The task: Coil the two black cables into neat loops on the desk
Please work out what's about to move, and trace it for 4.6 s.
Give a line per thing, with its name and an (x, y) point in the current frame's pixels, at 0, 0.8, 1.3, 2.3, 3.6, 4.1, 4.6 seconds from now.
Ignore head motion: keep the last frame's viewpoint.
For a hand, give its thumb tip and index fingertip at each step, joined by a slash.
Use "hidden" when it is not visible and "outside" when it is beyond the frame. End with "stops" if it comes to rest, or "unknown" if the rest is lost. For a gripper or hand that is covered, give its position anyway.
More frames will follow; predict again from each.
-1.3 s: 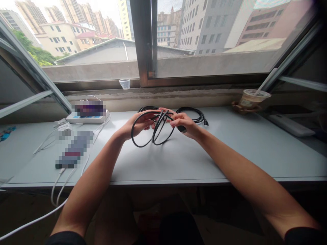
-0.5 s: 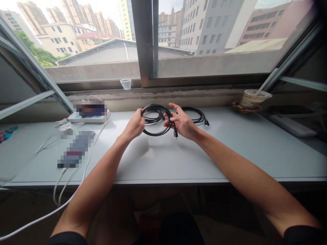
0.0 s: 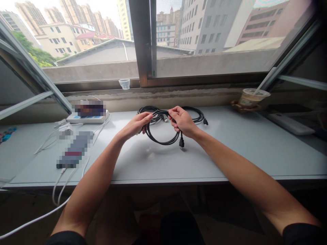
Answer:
black cable: (163, 127) (162, 134) (159, 129) (153, 113) (150, 111) stops
black cable: (192, 115) (192, 115) (192, 115) (187, 115) (166, 126) (158, 127) (160, 125)
right hand: (168, 111)/(170, 114) (163, 117)/(160, 117) (164, 113)/(162, 114) (193, 112)/(196, 105) (170, 113)/(165, 108) (170, 116)/(165, 111) (181, 113)/(172, 111)

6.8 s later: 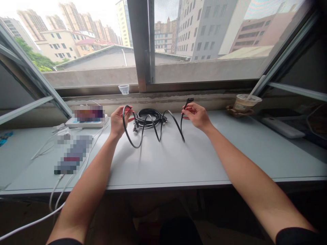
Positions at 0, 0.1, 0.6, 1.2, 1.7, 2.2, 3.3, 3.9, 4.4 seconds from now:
black cable: (155, 127) (155, 126) (154, 126) (154, 126) (152, 130) (155, 139) (154, 129) (157, 116) (161, 130)
left hand: (134, 111)/(131, 109) (134, 111)/(131, 109) (134, 111)/(130, 108) (135, 112)/(132, 112) (142, 112)/(138, 113) (159, 128)/(154, 122) (154, 125)/(153, 116) (136, 114)/(140, 112) (153, 125)/(153, 122)
right hand: (182, 111)/(184, 109) (182, 112)/(184, 109) (182, 113)/(183, 109) (181, 113)/(183, 110) (173, 123)/(169, 122) (161, 132)/(158, 133) (166, 124)/(169, 127) (186, 115)/(187, 117) (166, 116)/(164, 112)

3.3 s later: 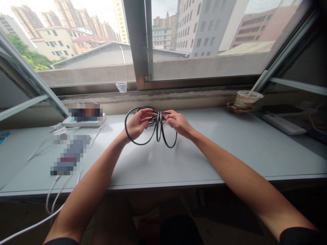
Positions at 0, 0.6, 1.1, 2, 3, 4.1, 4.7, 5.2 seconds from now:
black cable: (149, 114) (149, 114) (149, 114) (149, 114) (149, 114) (151, 114) (157, 129) (157, 136)
black cable: (152, 127) (153, 115) (160, 128) (158, 136) (191, 119) stops
left hand: (152, 123)/(151, 114) (133, 112)/(138, 110) (151, 123)/(151, 121) (150, 122)/(152, 120) (138, 114)/(140, 114) (147, 111)/(146, 111) (164, 125)/(160, 124) (161, 126)/(154, 124)
right hand: (165, 122)/(168, 126) (185, 113)/(186, 115) (165, 115)/(162, 110) (159, 119)/(158, 120) (194, 112)/(191, 108) (180, 122)/(177, 116) (165, 119)/(163, 114) (166, 120)/(162, 118)

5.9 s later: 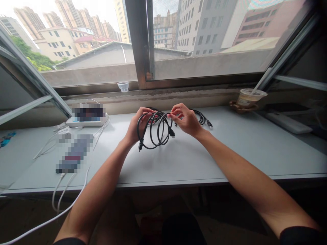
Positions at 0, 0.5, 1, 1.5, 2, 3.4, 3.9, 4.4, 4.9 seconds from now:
black cable: (155, 130) (155, 132) (160, 137) (151, 127) (155, 125) (158, 141) (154, 135) (156, 134) (144, 128)
left hand: (152, 114)/(153, 114) (159, 122)/(158, 117) (162, 123)/(160, 121) (144, 111)/(146, 110) (134, 106)/(136, 104) (165, 131)/(171, 131) (153, 122)/(156, 121) (147, 121)/(148, 109) (116, 101)/(115, 97)
right hand: (168, 116)/(170, 113) (165, 120)/(161, 120) (163, 123)/(163, 122) (178, 116)/(169, 117) (182, 111)/(178, 107) (164, 125)/(159, 114) (174, 116)/(171, 118) (174, 114)/(173, 111) (179, 110)/(176, 109)

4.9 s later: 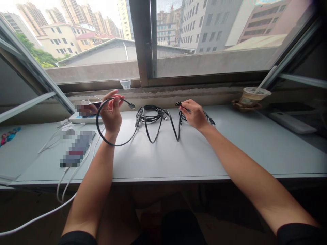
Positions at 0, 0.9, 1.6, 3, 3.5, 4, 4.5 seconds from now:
black cable: (146, 125) (153, 127) (151, 127) (151, 134) (155, 114) (162, 122) (168, 126)
left hand: (118, 98)/(117, 93) (141, 111)/(142, 107) (146, 111)/(142, 111) (159, 127)/(163, 123) (135, 109)/(139, 108) (149, 119)/(151, 118) (155, 121)/(148, 127)
right hand: (180, 108)/(177, 107) (174, 112)/(176, 110) (170, 119)/(168, 121) (166, 131)/(170, 135) (179, 110)/(180, 114) (169, 110)/(168, 104) (170, 110)/(174, 112)

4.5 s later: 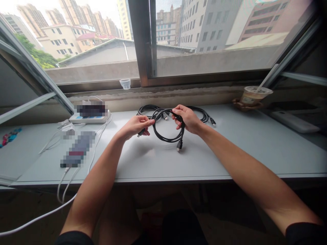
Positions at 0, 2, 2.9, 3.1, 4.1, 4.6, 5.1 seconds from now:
black cable: (168, 126) (163, 132) (195, 114) (195, 113) (204, 111) stops
black cable: (151, 112) (151, 112) (151, 112) (151, 112) (151, 109) (163, 121) (163, 126)
left hand: (155, 121)/(148, 127) (155, 116)/(157, 117) (154, 120)/(156, 121) (150, 118)/(153, 119) (144, 106)/(143, 100) (158, 113)/(162, 108) (162, 115)/(163, 110)
right hand: (170, 110)/(174, 112) (163, 119)/(158, 115) (199, 107)/(198, 104) (200, 112)/(197, 106) (183, 102)/(181, 96) (165, 110)/(161, 108) (169, 115)/(169, 114)

